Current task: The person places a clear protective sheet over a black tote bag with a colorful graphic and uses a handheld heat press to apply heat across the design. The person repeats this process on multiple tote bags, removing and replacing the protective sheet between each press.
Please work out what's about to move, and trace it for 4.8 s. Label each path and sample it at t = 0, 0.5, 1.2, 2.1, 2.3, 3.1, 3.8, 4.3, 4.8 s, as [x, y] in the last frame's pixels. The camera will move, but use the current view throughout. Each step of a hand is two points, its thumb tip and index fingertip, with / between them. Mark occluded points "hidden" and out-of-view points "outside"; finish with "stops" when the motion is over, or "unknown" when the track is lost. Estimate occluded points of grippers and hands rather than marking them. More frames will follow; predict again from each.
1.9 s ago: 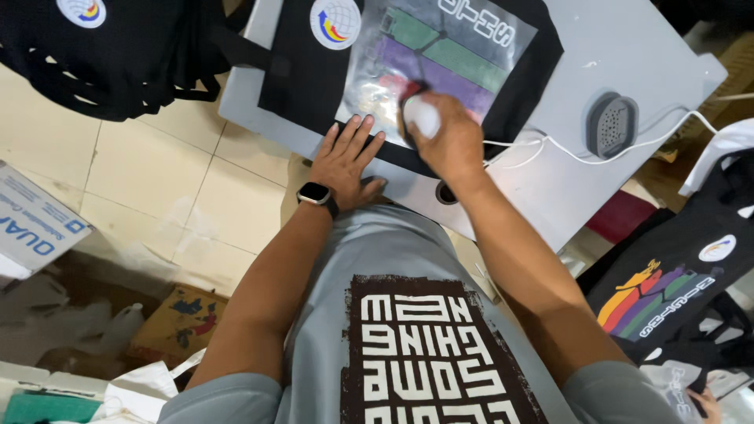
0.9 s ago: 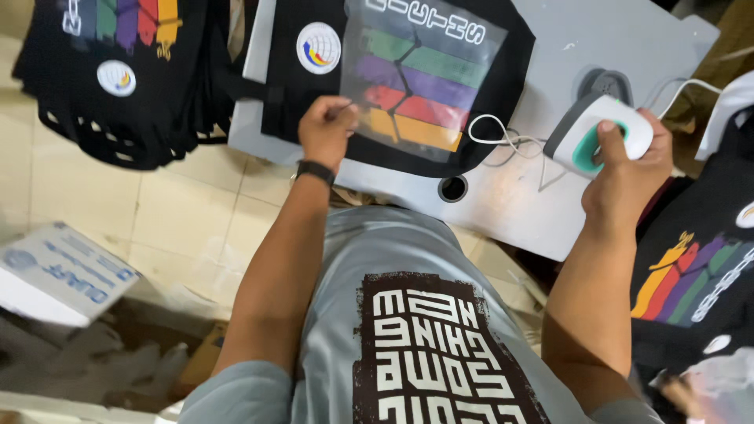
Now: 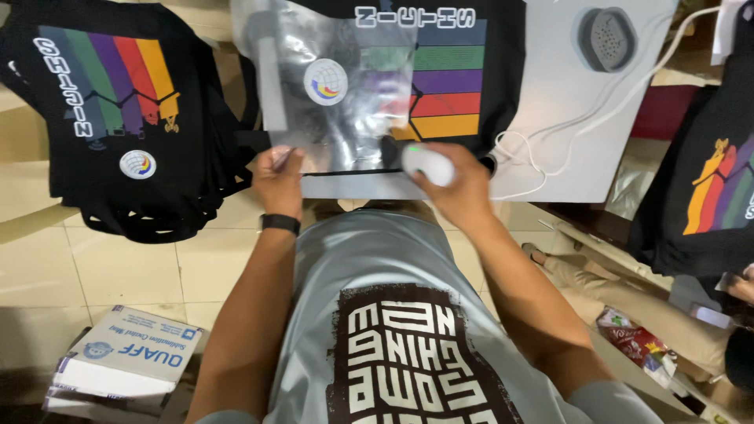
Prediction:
white and teal handheld heat press: [422, 163] [335, 104] [321, 58] [339, 62] [342, 119] [354, 58] [732, 55] [622, 34] [630, 38]
clear protective sheet: [336, 88] [333, 97] [341, 101] [339, 100] [338, 97] [344, 99] [329, 108] [348, 117] [479, 120]
left hand: [300, 149]/[287, 149] [314, 147]/[303, 155] [316, 139]/[307, 157] [315, 143]/[303, 153] [311, 141]/[302, 151] [312, 139]/[305, 157] [295, 162]/[290, 157] [328, 172]/[314, 163] [439, 161]/[432, 148]
right hand: [409, 174]/[426, 143] [326, 110]/[335, 85] [310, 63]/[318, 35] [330, 75]/[340, 45] [336, 124]/[346, 95] [345, 64]/[358, 37] [710, 55]/[752, 22] [614, 32]/[633, 4] [520, 139]/[545, 118]

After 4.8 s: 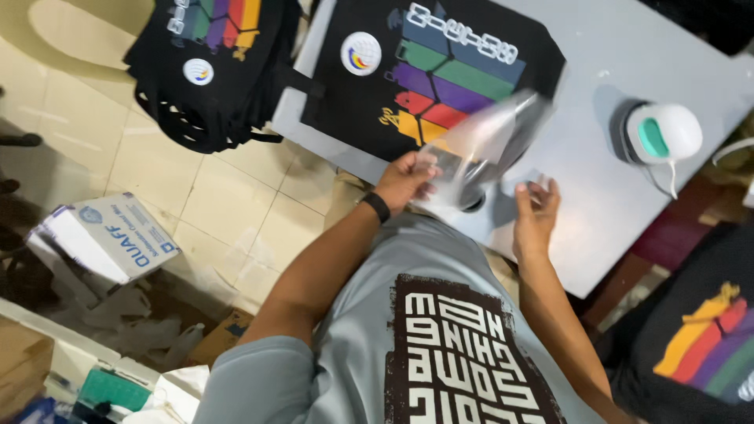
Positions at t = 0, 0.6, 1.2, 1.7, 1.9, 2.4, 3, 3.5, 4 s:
clear protective sheet: [483, 147] [564, 188] [566, 206] stops
black tote bag with colorful graphic: [430, 77] [430, 77] [430, 77] [430, 77] [430, 77] [430, 77] [436, 72] [424, 76] [157, 42]
left hand: [434, 171]/[434, 159] [426, 160]/[423, 148] [390, 140]/[381, 102] [398, 157]/[391, 118] [396, 163]/[384, 121] [393, 160]/[380, 121] [343, 128]/[320, 100] [324, 110]/[317, 98] [58, 136]/[58, 121]
right hand: [519, 186]/[554, 181] [581, 230]/[598, 225] [472, 179]/[508, 147] [493, 59]/[505, 38] [455, 68]/[477, 29] outside [500, 102]/[540, 64] [513, 120]/[530, 97] outside

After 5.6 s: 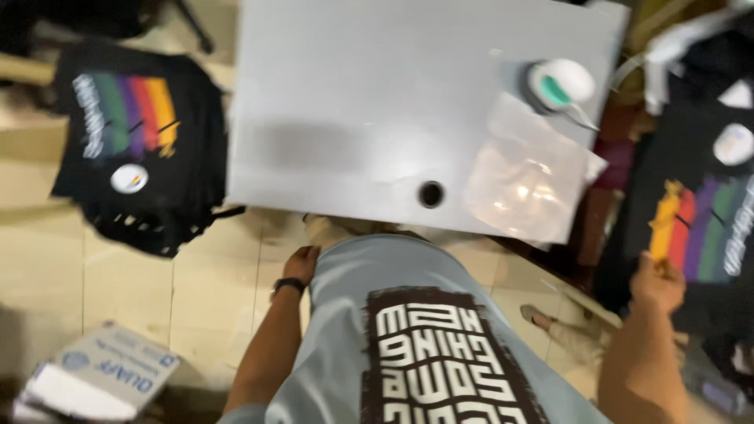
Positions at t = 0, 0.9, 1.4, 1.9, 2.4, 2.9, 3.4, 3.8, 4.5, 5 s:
clear protective sheet: [530, 174] [530, 174] [530, 174] [530, 174] [530, 174] [532, 185] [550, 211] [547, 179] [359, 112] [352, 113]
black tote bag with colorful graphic: [701, 218] hidden hidden [464, 46] [374, 104] [374, 100] [374, 100] [374, 100] [375, 105] [364, 98]
left hand: [317, 246]/[314, 250] [372, 219]/[366, 202] [406, 200]/[416, 100] [261, 37]/[263, 28] [330, 198]/[333, 174] [398, 195]/[402, 159] [443, 181]/[442, 140] [421, 167]/[428, 154] [313, 148]/[291, 124] [356, 179]/[343, 151]

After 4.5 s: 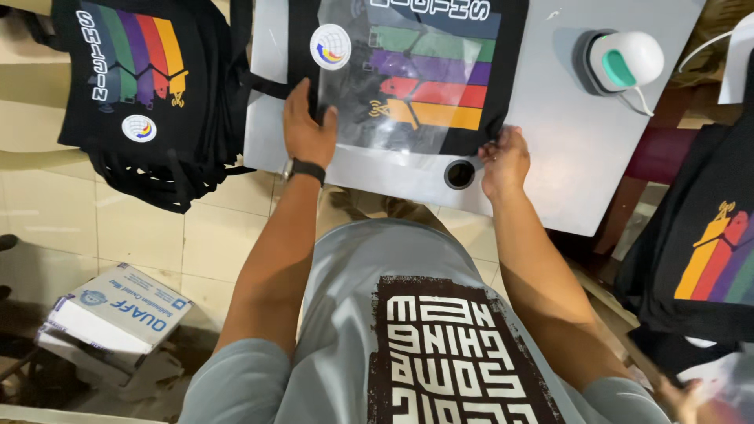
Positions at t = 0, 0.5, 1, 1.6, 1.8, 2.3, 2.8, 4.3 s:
black tote bag with colorful graphic: [406, 65] [397, 58] [396, 64] [397, 61] stops
left hand: [334, 109]/[313, 81] [379, 149]/[367, 116] [378, 152]/[366, 115] [447, 152]/[454, 129] [452, 141]/[456, 121] [450, 143]/[458, 116] [475, 163]/[478, 104] [471, 142]/[473, 105]
right hand: [518, 127]/[506, 128] [491, 108]/[478, 116] [493, 126]/[502, 118] [474, 128]/[475, 123] [477, 124]/[485, 123] [467, 124]/[481, 120] [511, 99]/[514, 96] [494, 16]/outside

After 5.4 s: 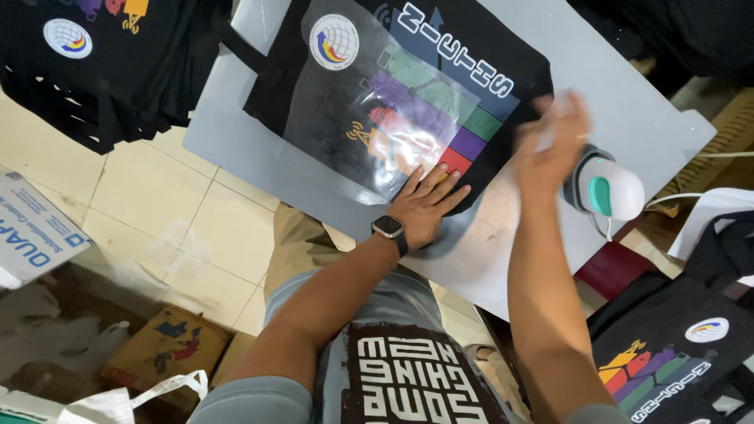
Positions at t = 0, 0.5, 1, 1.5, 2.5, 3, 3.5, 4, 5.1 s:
white and teal handheld heat press: [609, 190] [609, 190] [609, 190] [609, 190] [622, 192] [475, 183] [512, 102] [486, 144] [438, 140]
clear protective sheet: [375, 115] [396, 105] [403, 102] [453, 98] stops
left hand: [437, 209]/[469, 188] [418, 180]/[420, 140] [416, 180]/[424, 140] [418, 182]/[425, 140] [384, 166]/[400, 127] [384, 164]/[401, 126] [387, 166]/[401, 124] stops
right hand: [531, 122]/[540, 94] [490, 133]/[517, 102] [541, 89]/[553, 60] [534, 125]/[564, 99] [615, 199]/[652, 186] [469, 185]/[507, 172] [504, 97]/[540, 91] [475, 137]/[509, 134] [433, 136]/[464, 130]

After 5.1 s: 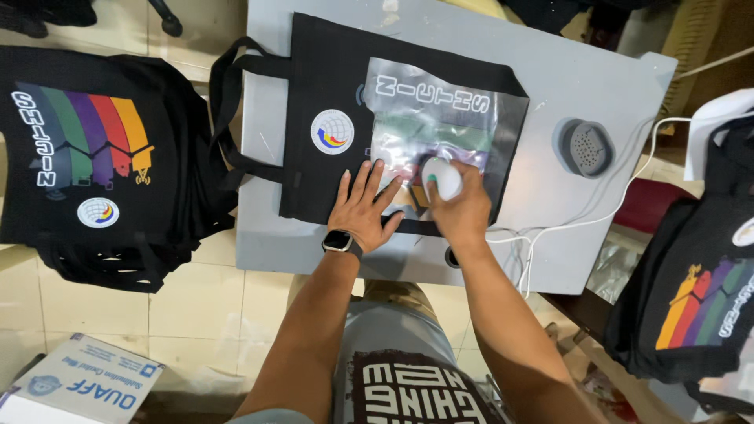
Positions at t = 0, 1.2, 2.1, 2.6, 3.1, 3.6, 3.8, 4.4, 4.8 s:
white and teal handheld heat press: [441, 179] [455, 140] [424, 168] [418, 123] [411, 88] [388, 174] [367, 109] [363, 106] [376, 191]
left hand: [405, 213]/[403, 177] [406, 214]/[403, 177] [405, 215]/[403, 177] [404, 215]/[401, 178] [406, 216]/[402, 179] [386, 214]/[378, 178] [389, 211]/[380, 185] [390, 207]/[380, 180] [379, 209]/[367, 185]
right hand: [436, 178]/[460, 163] [446, 143]/[474, 127] [422, 167]/[444, 146] [419, 130]/[439, 103] [409, 93]/[430, 60] [391, 171]/[408, 145] [373, 112]/[388, 84] [370, 106]/[382, 72] [386, 184]/[401, 157]

